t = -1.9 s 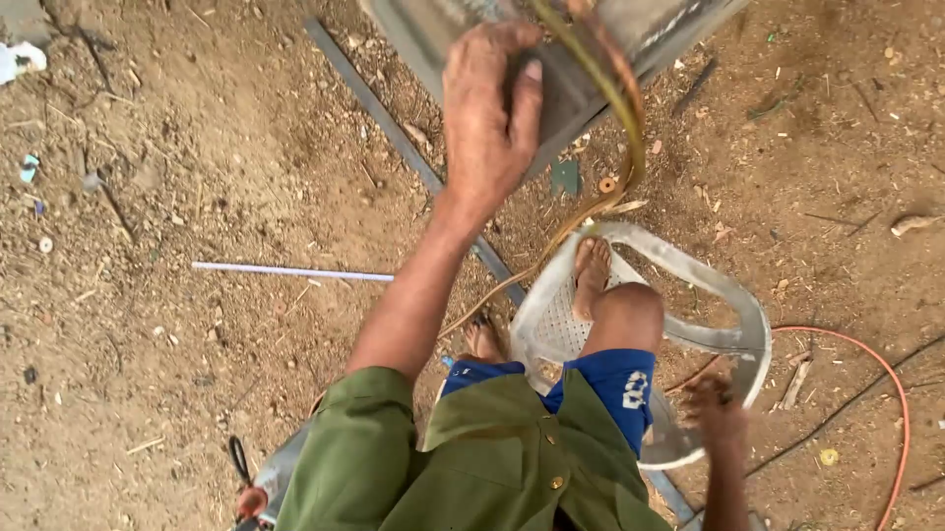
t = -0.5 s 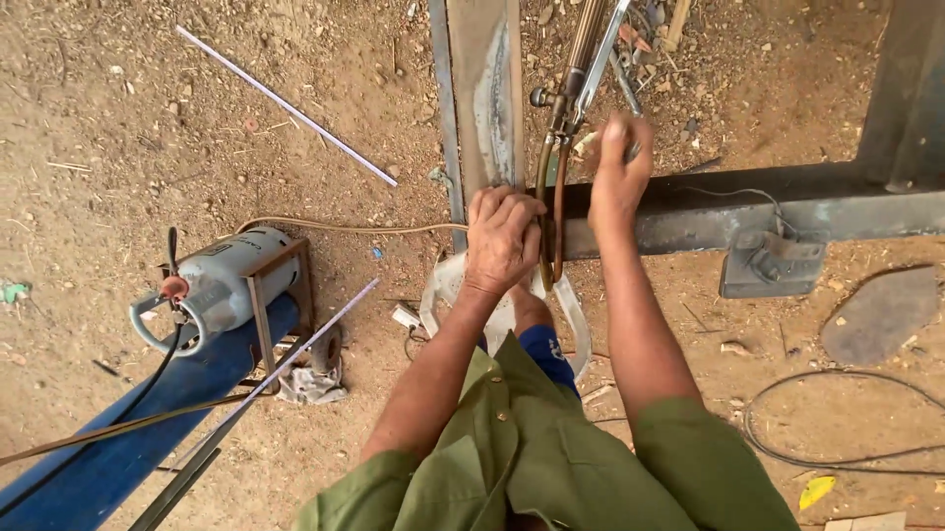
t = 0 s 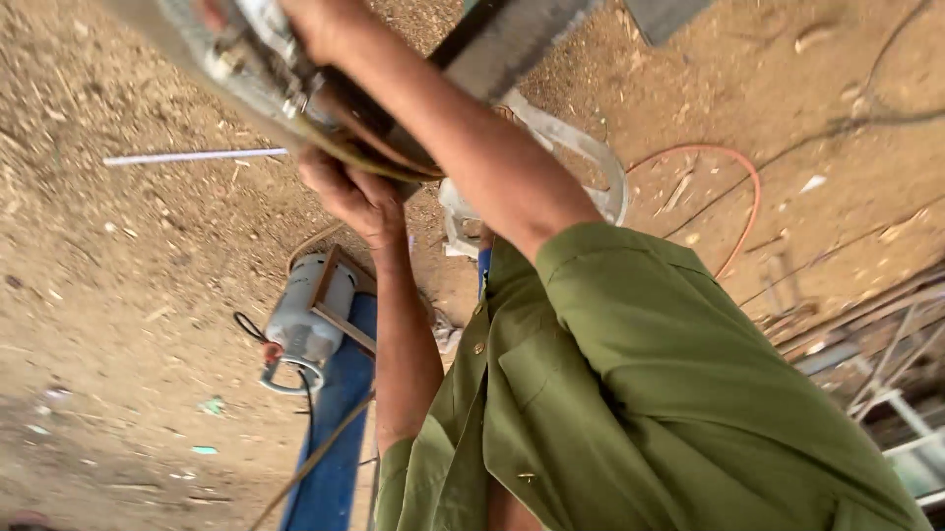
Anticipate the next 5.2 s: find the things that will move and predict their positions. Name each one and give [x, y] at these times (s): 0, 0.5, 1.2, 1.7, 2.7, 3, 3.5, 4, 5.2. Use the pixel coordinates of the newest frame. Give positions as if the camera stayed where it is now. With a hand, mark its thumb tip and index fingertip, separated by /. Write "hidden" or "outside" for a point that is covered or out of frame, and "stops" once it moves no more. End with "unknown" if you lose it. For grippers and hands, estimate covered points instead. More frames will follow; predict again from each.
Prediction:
gas cutting torch with brass handle and hoses: [210, 47] [230, 250] [389, 389] [275, 249] [158, 363] [191, 408] [207, 473] outside [258, 500]
small red lighter: [364, 116] [347, 264] [479, 406] [436, 326] [382, 227] [304, 280] [58, 445] outside hidden
left hand: [346, 158]/[324, 139] [371, 107]/[362, 97] [352, 117]/[348, 110] [344, 122]/[342, 115] [180, 353]/[232, 311] [220, 388]/[254, 354] [235, 436]/[267, 413] outside/[323, 488] [288, 460]/[319, 417]

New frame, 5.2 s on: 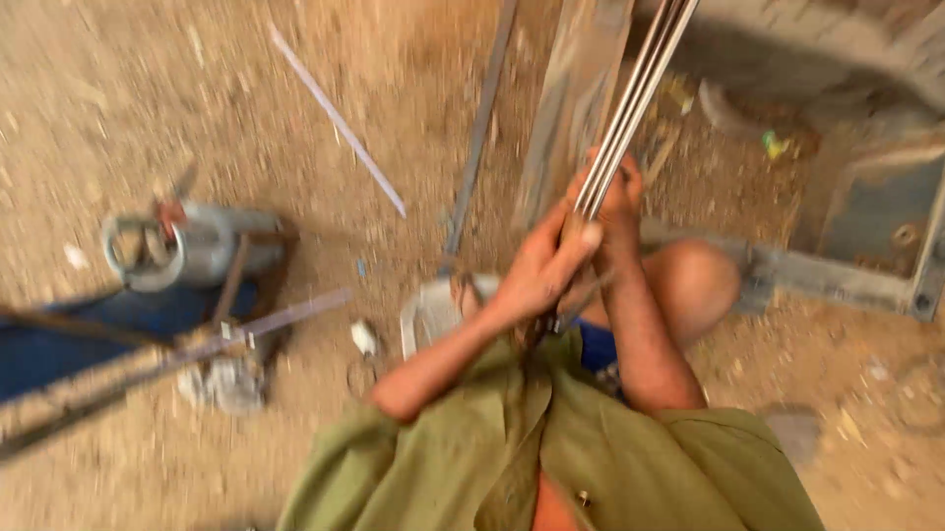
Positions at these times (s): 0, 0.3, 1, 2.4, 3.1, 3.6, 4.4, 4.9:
gas cutting torch with brass handle and hoses: [580, 221] [619, 205] [629, 203] [621, 190] [629, 187] [621, 181] [606, 183] [607, 174]
left hand: [592, 228]/[588, 238] [622, 203]/[627, 219] [607, 256]/[596, 243] [579, 257]/[590, 263] [560, 269]/[567, 270] [571, 271]/[568, 264] [617, 146]/[614, 134] [615, 133]/[621, 135]
right hand: [620, 152]/[599, 157] [632, 233]/[614, 229] [655, 249]/[635, 218] [652, 225]/[623, 200] [659, 219]/[631, 195] [647, 210]/[624, 190] [621, 224]/[611, 207] [620, 210]/[609, 193]

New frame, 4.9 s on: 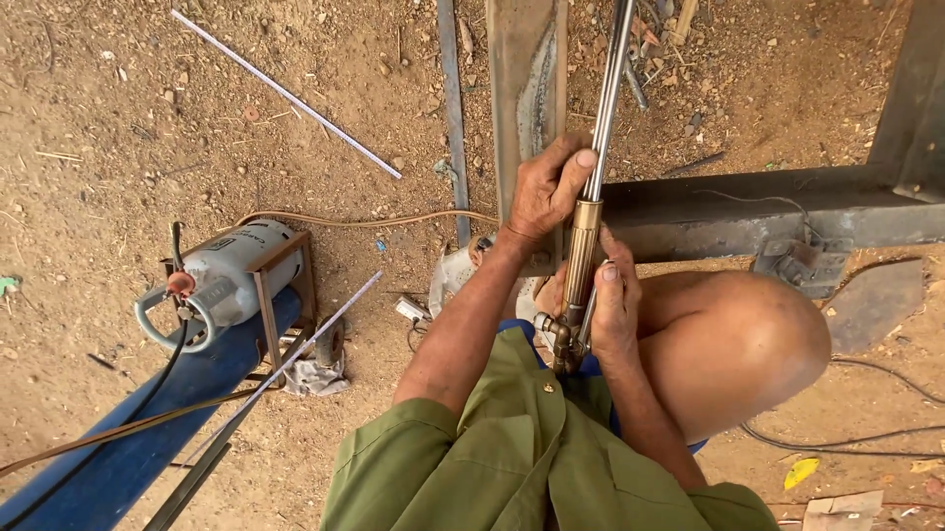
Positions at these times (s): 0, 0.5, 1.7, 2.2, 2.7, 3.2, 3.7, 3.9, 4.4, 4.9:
right hand: [611, 270]/[596, 232] [603, 267]/[596, 224] [607, 257]/[597, 215] [604, 262]/[589, 228] [602, 258]/[575, 237] [600, 258]/[588, 230] [601, 240]/[559, 249] [599, 244]/[561, 249] [596, 256]/[565, 249] [597, 260]/[580, 242]

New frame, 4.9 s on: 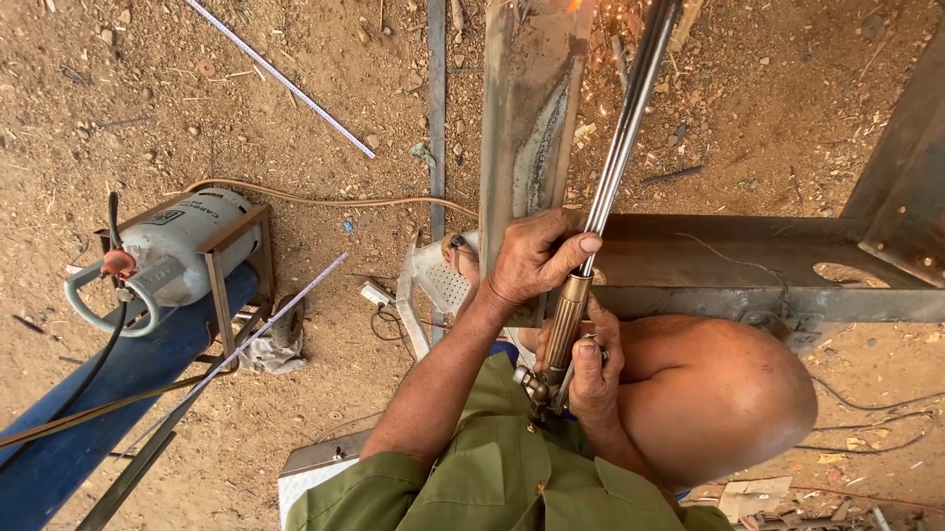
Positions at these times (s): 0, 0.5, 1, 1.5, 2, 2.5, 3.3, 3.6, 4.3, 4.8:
gas cutting torch with brass handle and hoses: [577, 283] [579, 283] [579, 284] [578, 285] [578, 284] [577, 285] [582, 290] [629, 292] [646, 291] [640, 291]
left hand: [593, 240]/[591, 230] [593, 240]/[592, 229] [597, 239]/[594, 227] [596, 240]/[594, 230] [595, 239]/[592, 230] [595, 239]/[592, 230] [597, 243]/[598, 236] [610, 258]/[607, 198] [626, 273]/[637, 208] [624, 273]/[631, 205]
right hand: [590, 340]/[571, 308] [587, 335]/[576, 300] [583, 341]/[594, 297] [585, 343]/[594, 297] [585, 340]/[594, 297] [589, 338]/[587, 299] [601, 350]/[599, 305] [650, 359]/[637, 310] [695, 354]/[643, 301] [684, 356]/[638, 303]

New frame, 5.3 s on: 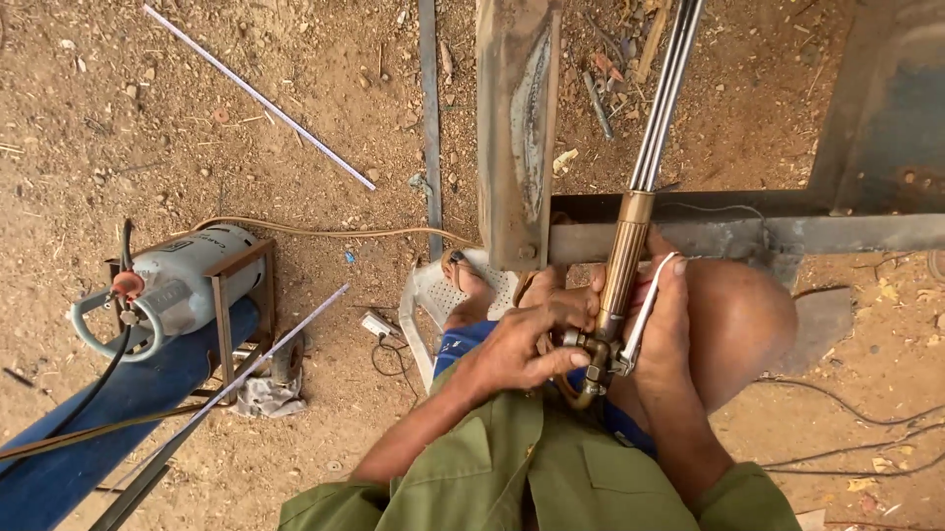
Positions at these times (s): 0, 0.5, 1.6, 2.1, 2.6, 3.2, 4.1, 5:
gas cutting torch with brass handle and hoses: [638, 204] [678, 298] [659, 237] [643, 201] [632, 189] [591, 178] [588, 185] [580, 181]
small red lighter: [641, 295] [665, 389] [668, 337] [654, 285] [641, 264] hidden hidden hidden
left hand: [579, 356]/[581, 317] [589, 475]/[590, 437] [607, 358]/[616, 370] [610, 324]/[609, 324] [601, 307]/[611, 302] [581, 150]/[594, 125] [581, 145]/[590, 115] [574, 139]/[584, 112]
right hand: [686, 261]/[641, 223] [721, 371]/[661, 311] [704, 312]/[648, 253] [688, 257]/[646, 215] [671, 236]/[634, 202] [623, 227]/[601, 206] [618, 232]/[597, 206] [606, 231]/[589, 204]

